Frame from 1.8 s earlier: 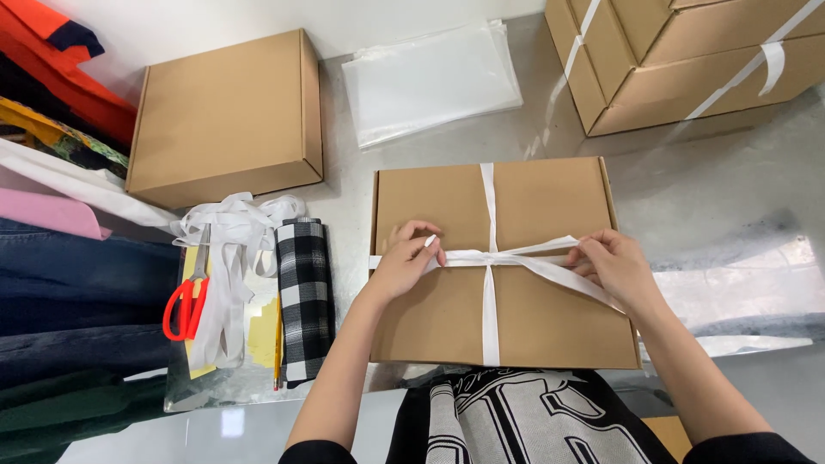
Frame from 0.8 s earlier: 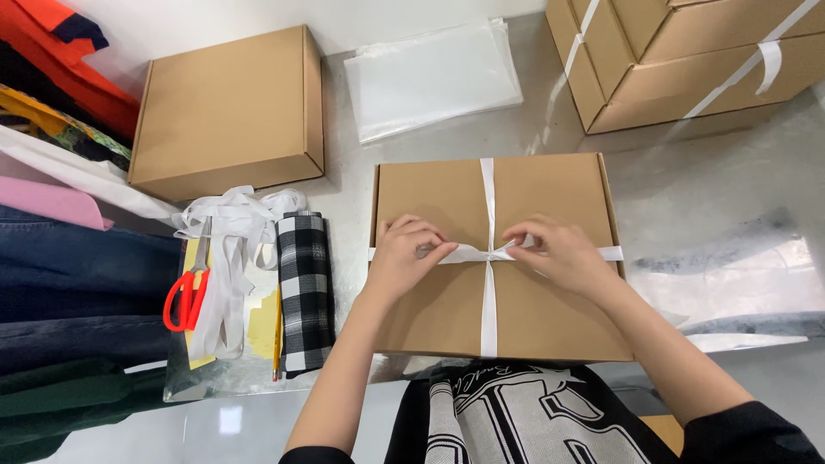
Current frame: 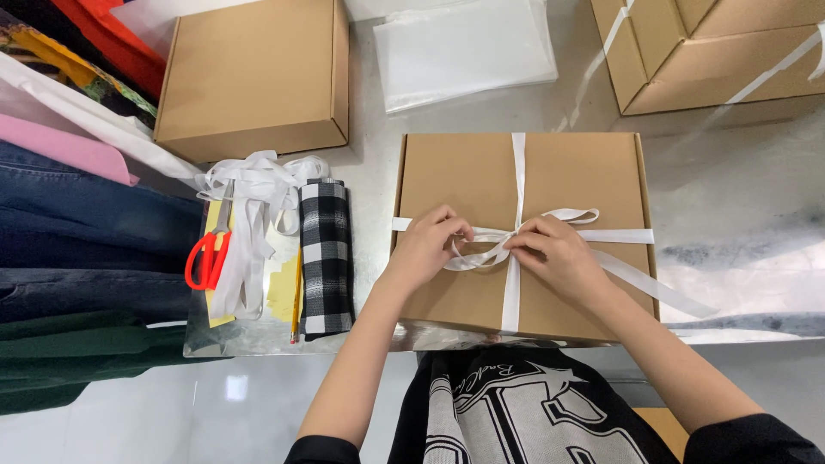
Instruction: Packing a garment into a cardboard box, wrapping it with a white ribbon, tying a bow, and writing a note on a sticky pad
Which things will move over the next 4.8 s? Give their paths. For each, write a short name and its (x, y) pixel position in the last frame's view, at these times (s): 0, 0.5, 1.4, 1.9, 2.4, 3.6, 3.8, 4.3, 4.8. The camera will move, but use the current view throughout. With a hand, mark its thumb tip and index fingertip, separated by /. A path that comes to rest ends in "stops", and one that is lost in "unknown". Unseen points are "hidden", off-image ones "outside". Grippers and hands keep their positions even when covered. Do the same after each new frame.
left hand: (457, 247)/(469, 238) (451, 198)/(457, 192) (479, 232)/(481, 219) (499, 227)/(482, 215) (498, 259)/(493, 261) (445, 207)/(441, 212) (437, 212)/(426, 217) (297, 288)/(288, 286) (304, 304)/(293, 305)
right hand: (513, 251)/(508, 248) (507, 265)/(504, 261) (534, 233)/(537, 224) (505, 223)/(510, 225) (514, 216)/(516, 224) (576, 198)/(576, 189) (573, 181)/(554, 163) (354, 239)/(339, 239) (307, 290)/(297, 292)

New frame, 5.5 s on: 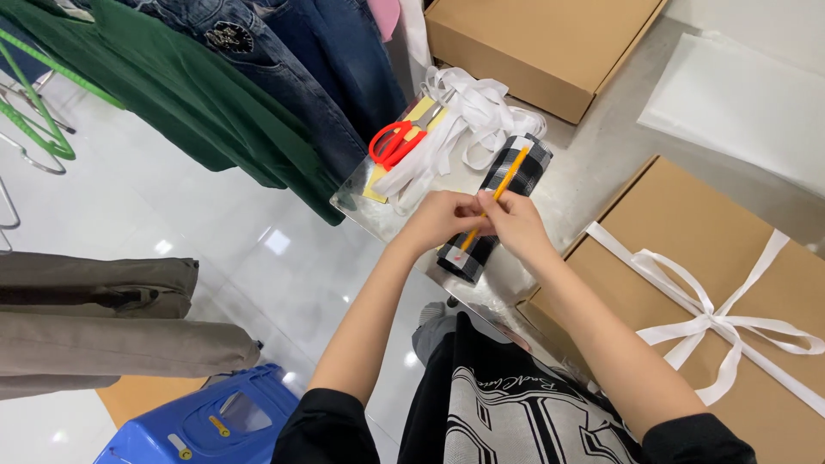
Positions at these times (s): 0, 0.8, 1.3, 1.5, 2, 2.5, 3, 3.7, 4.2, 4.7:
yellow pencil: (495, 200) (570, 206) (565, 211) (561, 213) (542, 209) (506, 210) (501, 213) (721, 207) outside outside
yellow sticky note: hidden hidden hidden hidden hidden (442, 212) (434, 190) (632, 209) outside outside
left hand: (484, 220)/(483, 214) (447, 219)/(428, 204) (443, 216)/(431, 192) (441, 216)/(434, 188) (443, 226)/(447, 208) (436, 221)/(438, 222) (429, 198)/(427, 199) (617, 196)/(629, 194) (809, 310)/outside (807, 311)/outside
right hand: (481, 191)/(473, 199) (557, 193)/(537, 207) (551, 200)/(532, 212) (546, 202)/(529, 213) (527, 199)/(511, 213) (492, 204)/(480, 218) (488, 204)/(474, 218) (688, 181)/(644, 189) outside outside

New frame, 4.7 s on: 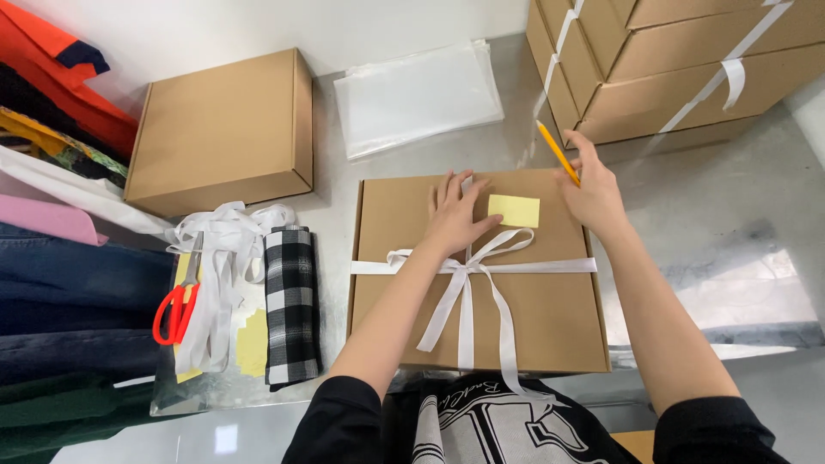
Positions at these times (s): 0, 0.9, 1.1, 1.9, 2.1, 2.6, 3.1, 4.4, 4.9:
yellow pencil: (567, 165) (558, 179) (571, 185) (548, 177) (549, 179) (546, 179) (547, 180) (549, 187) (549, 191)
yellow sticky note: (513, 211) (507, 210) (507, 207) (493, 202) stops
left hand: (500, 220)/(489, 185) (490, 215)/(478, 181) (497, 223)/(485, 181) (494, 214)/(469, 171) stops
right hand: (559, 179)/(566, 140) (538, 172)/(527, 172) (540, 177)/(532, 175) (492, 187)/(496, 181) (493, 188)/(498, 185) (495, 196)/(493, 189) stops

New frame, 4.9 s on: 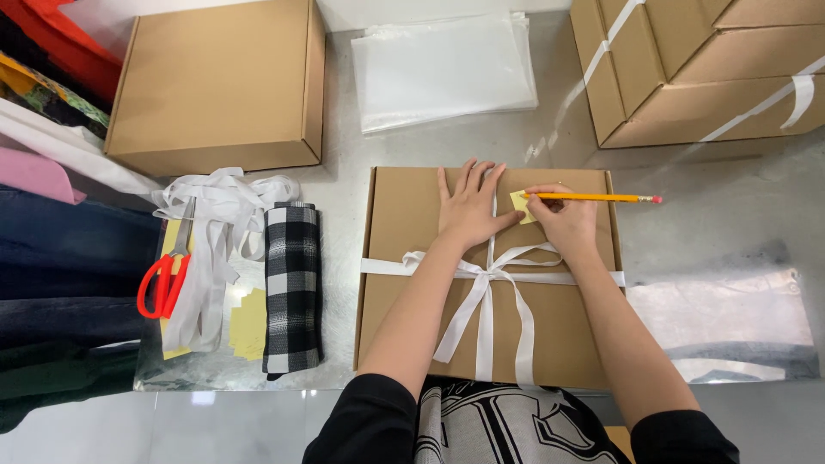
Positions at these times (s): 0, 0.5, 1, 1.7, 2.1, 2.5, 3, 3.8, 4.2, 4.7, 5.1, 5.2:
yellow pencil: (590, 197) (595, 193) (598, 190) (611, 189) (607, 200) (609, 197) (609, 200) (616, 198) (618, 197) (646, 207) (599, 201) (594, 202)
yellow sticky note: (525, 206) (525, 206) (526, 205) (531, 203) (531, 205) (532, 204) (533, 204) (534, 204) (536, 204) (539, 198) (533, 199) (532, 199)
right hand: (531, 198)/(527, 190) (535, 199)/(533, 190) (538, 197)/(535, 189) (548, 195)/(543, 186) (546, 197)/(543, 187) (548, 197)/(545, 189) (554, 195)/(548, 188) (558, 196)/(553, 187) (562, 194)/(557, 188) (585, 181)/(582, 172) (534, 201)/(532, 192) (530, 203)/(529, 193)

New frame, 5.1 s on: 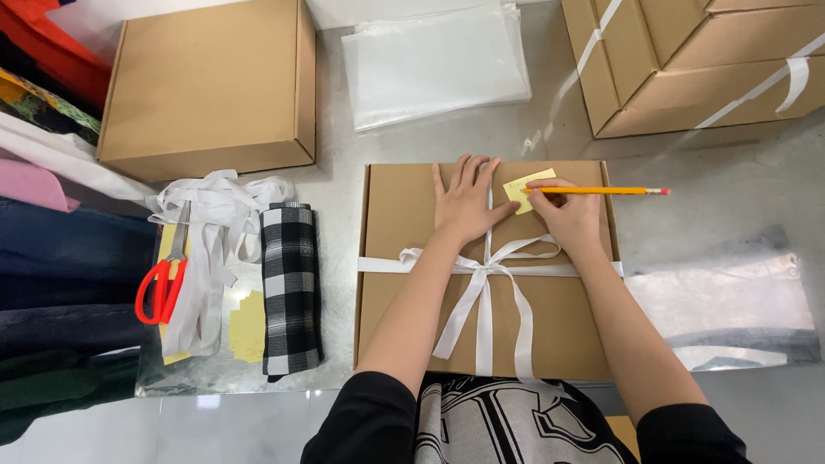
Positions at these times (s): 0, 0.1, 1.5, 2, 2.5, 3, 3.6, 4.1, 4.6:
yellow pencil: (594, 191) (589, 192) (589, 193) (660, 186) (643, 164) (649, 162) (630, 174) (610, 184) (679, 174)
left hand: (519, 204)/(497, 161) (519, 204)/(497, 161) (519, 204)/(496, 161) (520, 204)/(498, 160) (519, 204)/(503, 156) (519, 203)/(514, 168) stops
right hand: (530, 194)/(528, 184) (525, 195)/(524, 186) (526, 195)/(522, 187) (602, 163)/(601, 154) (565, 170)/(563, 163) (586, 159)/(579, 159) (554, 177)/(554, 165) (547, 188)/(543, 182) (598, 164)/(598, 158)

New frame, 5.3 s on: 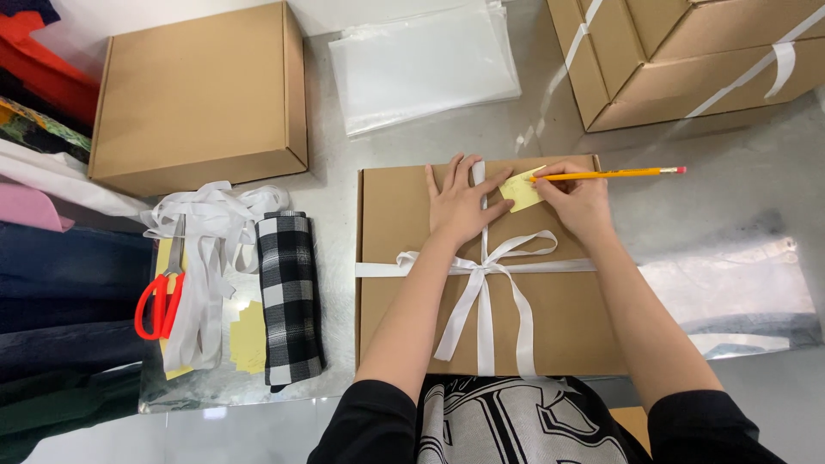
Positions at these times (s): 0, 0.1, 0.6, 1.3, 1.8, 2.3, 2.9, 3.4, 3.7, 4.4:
right hand: (538, 182)/(537, 173) (538, 186)/(535, 177) (545, 183)/(541, 175) (542, 186)/(538, 181) (543, 188)/(539, 182) (545, 187)/(542, 180) (549, 185)/(545, 179) (553, 182)/(549, 176) (555, 182)/(550, 175) (561, 181)/(557, 175)

